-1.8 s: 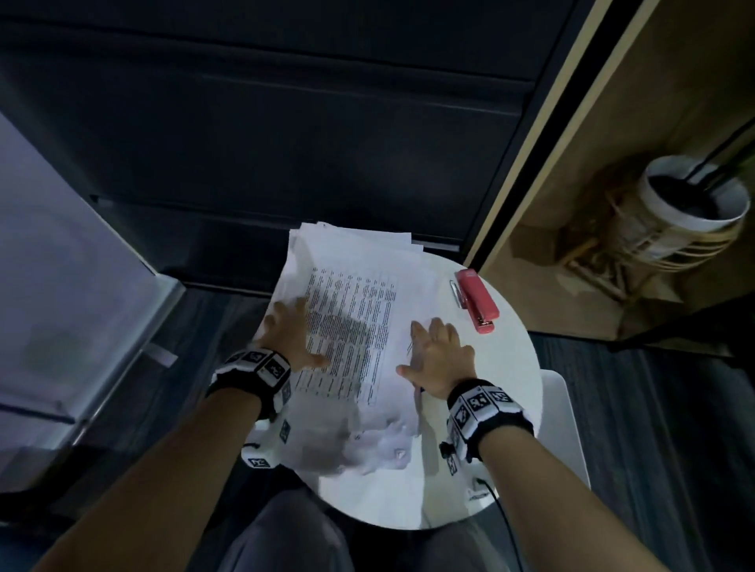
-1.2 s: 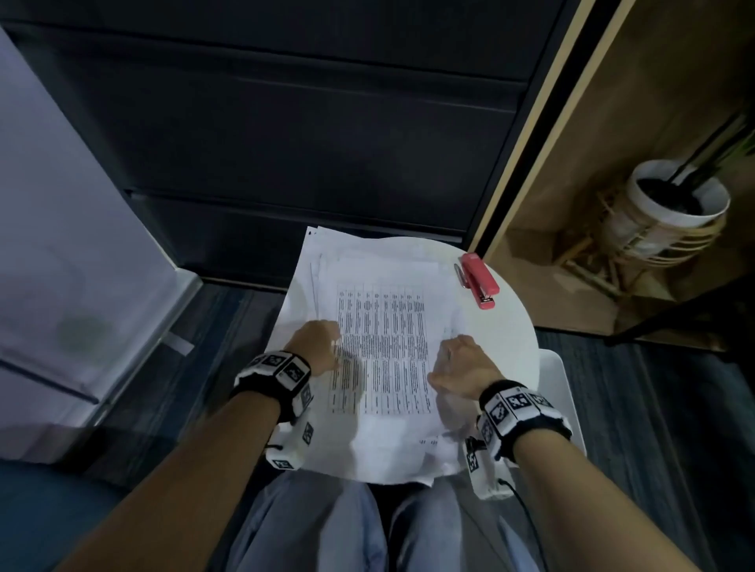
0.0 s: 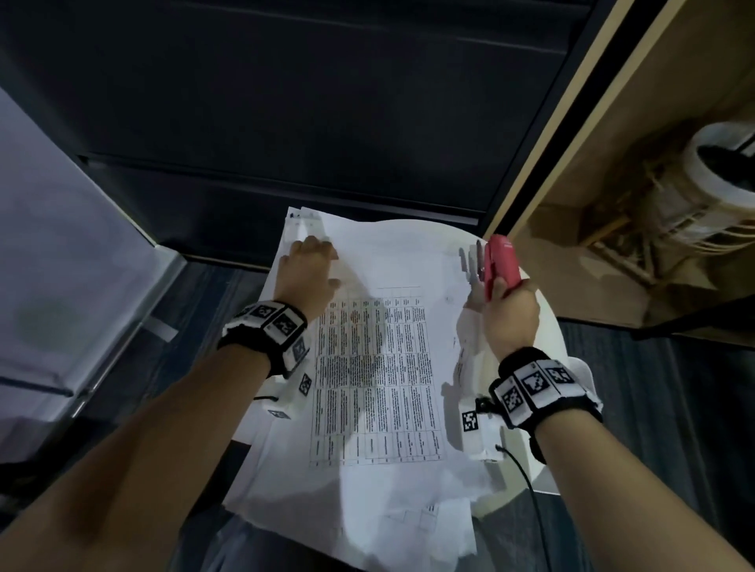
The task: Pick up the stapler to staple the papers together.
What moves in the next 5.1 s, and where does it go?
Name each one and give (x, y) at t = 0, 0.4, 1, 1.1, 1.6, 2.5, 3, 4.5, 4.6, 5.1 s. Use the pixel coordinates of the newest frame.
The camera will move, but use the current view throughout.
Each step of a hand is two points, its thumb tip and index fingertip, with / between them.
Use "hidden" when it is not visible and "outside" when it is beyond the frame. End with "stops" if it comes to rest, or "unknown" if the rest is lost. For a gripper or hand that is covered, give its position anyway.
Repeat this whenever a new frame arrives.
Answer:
red stapler: (500, 267) (467, 277) (433, 299) (422, 325) (417, 341) (400, 367) (398, 360) (441, 341) (450, 348) (490, 371)
set of printed papers: (375, 380) (359, 381) (429, 473) (435, 489) (441, 512) (457, 494) (457, 494) (458, 497) (455, 493) (425, 416)
left hand: (342, 277)/(335, 253) (317, 251)/(320, 251) (364, 338)/(354, 330) (361, 349)/(352, 351) (381, 364)/(377, 347) (363, 416)/(358, 345) (366, 418)/(368, 343) (364, 417)/(334, 355) (348, 409)/(334, 372) (350, 307)/(361, 295)
right hand: (504, 279)/(511, 289) (473, 283)/(473, 294) (432, 310)/(435, 312) (422, 331)/(430, 336) (413, 348)/(431, 349) (391, 392)/(411, 372) (392, 374)/(411, 362) (429, 324)/(429, 345) (444, 330)/(442, 350) (490, 347)/(490, 357)

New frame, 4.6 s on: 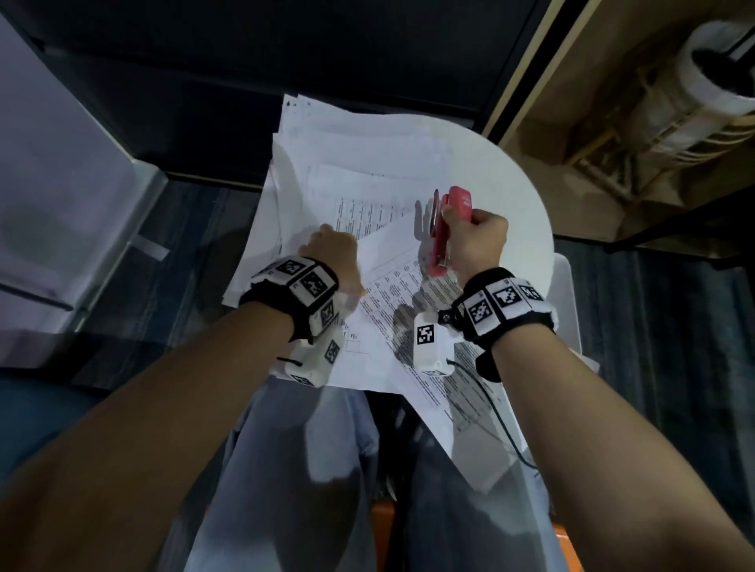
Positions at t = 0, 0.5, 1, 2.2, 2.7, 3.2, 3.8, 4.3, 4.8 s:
red stapler: (451, 229) (490, 245) (588, 239) (438, 223) (415, 248) (386, 236) (373, 223) (376, 222) (371, 211)
set of printed papers: (454, 348) (442, 281) (554, 253) (505, 241) stops
set of printed papers: (360, 265) (360, 265) (360, 265) (404, 290) (418, 332) (408, 340) stops
left hand: (358, 286)/(343, 256) (358, 187)/(368, 176) (405, 247)/(383, 177) (346, 207)/(335, 196) (345, 245)/(344, 230) (359, 288)/(344, 217) (359, 283)/(347, 215) stops
right hand: (448, 207)/(445, 227) (490, 219)/(489, 230) (586, 218)/(592, 231) (423, 199)/(437, 210) (403, 226)/(412, 243) (383, 235)/(390, 239) (375, 231)/(378, 233) (376, 226)/(386, 226) (370, 215)/(380, 217)

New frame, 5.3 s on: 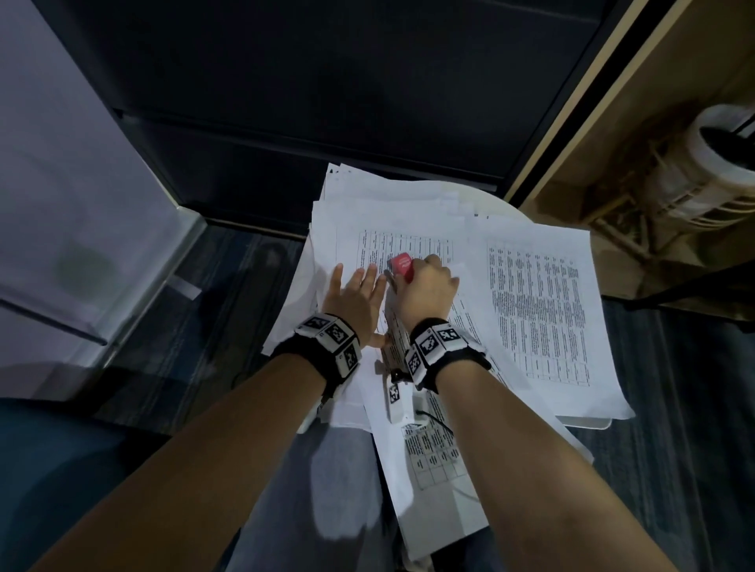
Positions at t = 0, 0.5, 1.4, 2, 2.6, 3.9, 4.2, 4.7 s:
red stapler: (403, 269) (448, 269) (624, 295) (588, 274) (517, 267) (513, 255) (478, 271) (406, 303)
set of printed papers: (451, 401) (440, 393) (581, 333) (547, 314) (568, 311) stops
set of printed papers: (399, 245) (399, 245) (399, 245) (402, 310) (427, 318) (417, 337) (424, 398) (425, 413)
left hand: (389, 336)/(382, 272) (379, 325)/(370, 276) (379, 291)/(338, 244) (347, 287)/(339, 275) (378, 268)/(364, 259) (356, 235)/(346, 222) (374, 282)/(368, 280) (370, 324)/(376, 273)
right hand: (398, 268)/(409, 272) (445, 249)/(441, 257) (618, 278)/(629, 289) (577, 254)/(586, 267) (517, 244)/(528, 241) (515, 235)/(508, 244) (474, 251)/(468, 259) (396, 301)/(406, 311)

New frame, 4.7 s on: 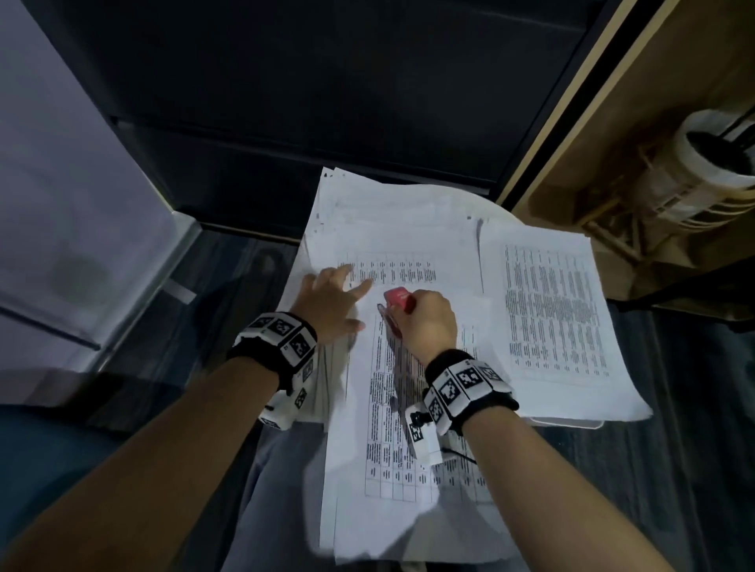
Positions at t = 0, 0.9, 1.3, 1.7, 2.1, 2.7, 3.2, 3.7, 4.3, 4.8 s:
red stapler: (400, 303) (390, 296) (388, 288) (393, 271) (423, 280) (443, 286) (466, 307) (527, 295) (584, 302) (573, 281)
set of printed papers: (419, 413) (413, 405) (413, 405) (413, 405) (413, 405) (424, 397) (411, 345) (470, 298) (553, 325) (542, 319)
left hand: (364, 325)/(370, 274) (369, 339)/(370, 279) (370, 338)/(368, 276) (368, 335)/(363, 273) (363, 328)/(365, 265) (363, 288)/(355, 262) (358, 234)/(341, 222) (381, 260)/(339, 244) (340, 286)/(298, 251) (345, 282)/(293, 214)
right hand: (389, 302)/(400, 312) (388, 297)/(397, 297) (384, 292)/(394, 292) (388, 273)/(397, 277) (428, 254)/(422, 274) (445, 268)/(441, 279) (463, 285)/(459, 296) (526, 270)/(523, 284) (584, 284)/(589, 291) (573, 264)/(577, 277)

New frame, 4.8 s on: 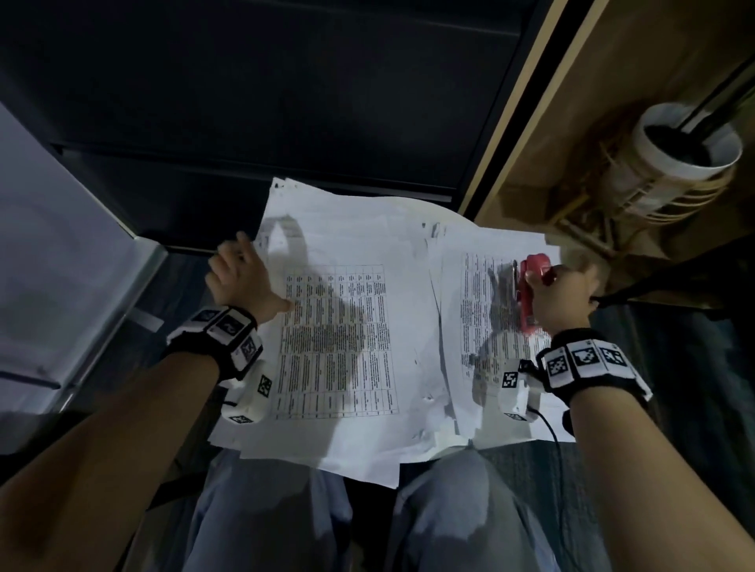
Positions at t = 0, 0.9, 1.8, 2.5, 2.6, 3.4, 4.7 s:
red stapler: (532, 290) (387, 317) (362, 329) (342, 317) (345, 319) (330, 321) (321, 311)
set of printed papers: (505, 330) (520, 324) stops
set of printed papers: (336, 344) (336, 344) (362, 421) (368, 419) (371, 420) (365, 417) (385, 412)
left hand: (298, 306)/(238, 240) (329, 300)/(310, 239) (290, 310)/(295, 292) (309, 312)/(291, 298) (308, 312)/(285, 299) (306, 302)/(293, 302) (300, 316)/(289, 307)
right hand: (530, 273)/(536, 285) (373, 302)/(385, 301) (353, 302)/(364, 313) (334, 320)/(346, 312) (336, 318)/(349, 311) (324, 321)/(328, 315) (315, 315)/(327, 306)

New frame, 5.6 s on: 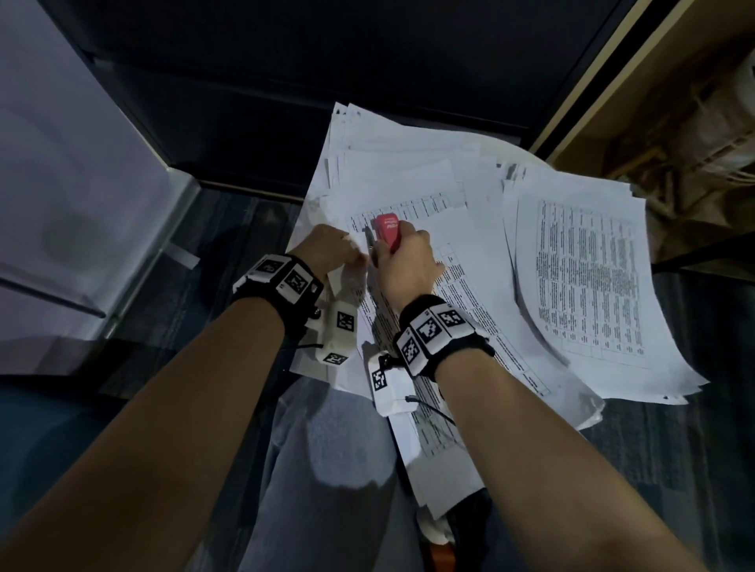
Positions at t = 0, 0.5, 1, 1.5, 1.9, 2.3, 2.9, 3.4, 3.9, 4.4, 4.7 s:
red stapler: (388, 235) (454, 247) (543, 212) (642, 197) outside (644, 256) (536, 264) (534, 267) (531, 267) (487, 258) (413, 252)
set of printed papers: (460, 354) (403, 309) (374, 137) (407, 51) (534, 236) (546, 286) (566, 284) stops
set of printed papers: (399, 203) (399, 203) (399, 203) (399, 203) (399, 203) (399, 203) (414, 280) (430, 300) (427, 325) (441, 348) (445, 350)
left hand: (361, 256)/(359, 247) (358, 207)/(346, 207) (321, 87)/(315, 111) outside/(321, 0) (501, 175)/(513, 166) (509, 235)/(512, 185) (373, 236)/(325, 190) (365, 217)/(365, 210) (353, 242)/(355, 238) (374, 250)/(361, 242) (376, 247)/(368, 242)
right hand: (381, 239)/(393, 230) (453, 226)/(453, 220) (547, 189)/(542, 186) (654, 170)/(654, 163) outside (647, 235)/(651, 220) (535, 245)/(529, 239) (530, 247)/(526, 244) (527, 249)/(522, 246) (481, 240)/(478, 227) (409, 252)/(408, 249)

